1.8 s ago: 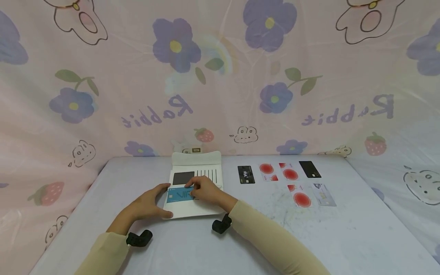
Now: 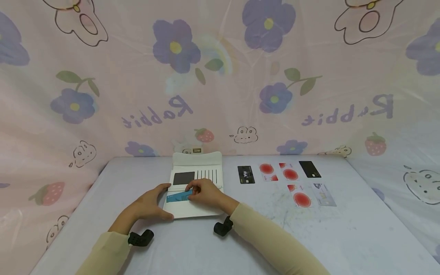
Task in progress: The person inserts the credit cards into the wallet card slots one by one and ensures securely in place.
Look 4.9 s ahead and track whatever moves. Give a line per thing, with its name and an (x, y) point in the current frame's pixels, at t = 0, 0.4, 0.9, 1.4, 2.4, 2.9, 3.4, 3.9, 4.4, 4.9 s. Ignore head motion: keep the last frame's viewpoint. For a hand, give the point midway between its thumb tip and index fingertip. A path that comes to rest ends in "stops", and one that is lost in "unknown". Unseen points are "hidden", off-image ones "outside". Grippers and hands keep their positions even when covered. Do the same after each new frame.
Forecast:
right hand: (188, 196) (189, 197) (190, 198) (190, 199) (208, 192) (220, 191) (238, 189) (257, 189) (274, 186) (289, 190)

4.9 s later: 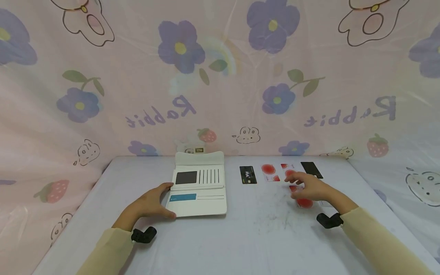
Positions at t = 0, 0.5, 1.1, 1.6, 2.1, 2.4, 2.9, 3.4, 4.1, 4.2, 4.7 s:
white card with red circle: (302, 197) (302, 197) (301, 196) (302, 196) (302, 196) (303, 195) (306, 195) (301, 192) (283, 194) (280, 193) (267, 193)
right hand: (291, 190) (296, 195) (297, 197) (297, 197) (298, 195) (299, 193) (301, 187) (297, 180) (286, 182) (284, 183) (273, 184)

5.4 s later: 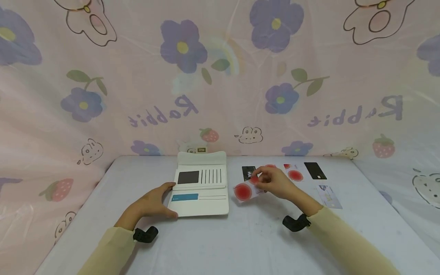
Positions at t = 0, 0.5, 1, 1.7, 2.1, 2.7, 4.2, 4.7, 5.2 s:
white card with red circle: (247, 190) (233, 185) (223, 186) (215, 185) (216, 185) (214, 187) (213, 191) stops
right hand: (256, 184) (241, 182) (232, 183) (225, 185) (225, 187) (224, 189) stops

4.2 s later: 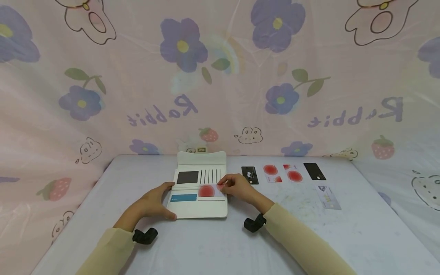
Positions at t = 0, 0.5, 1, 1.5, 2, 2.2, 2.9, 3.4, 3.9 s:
right hand: (221, 189) (221, 190) (221, 190) (221, 190) (221, 193) (221, 193) (222, 195) (221, 193) (231, 190)

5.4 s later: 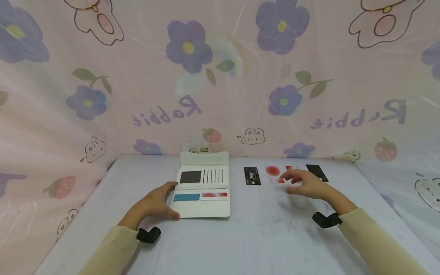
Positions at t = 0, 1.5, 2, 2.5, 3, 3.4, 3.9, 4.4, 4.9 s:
right hand: (286, 185) (323, 196) (326, 198) (326, 198) (326, 197) (326, 196) (326, 195) (327, 192) (325, 188)

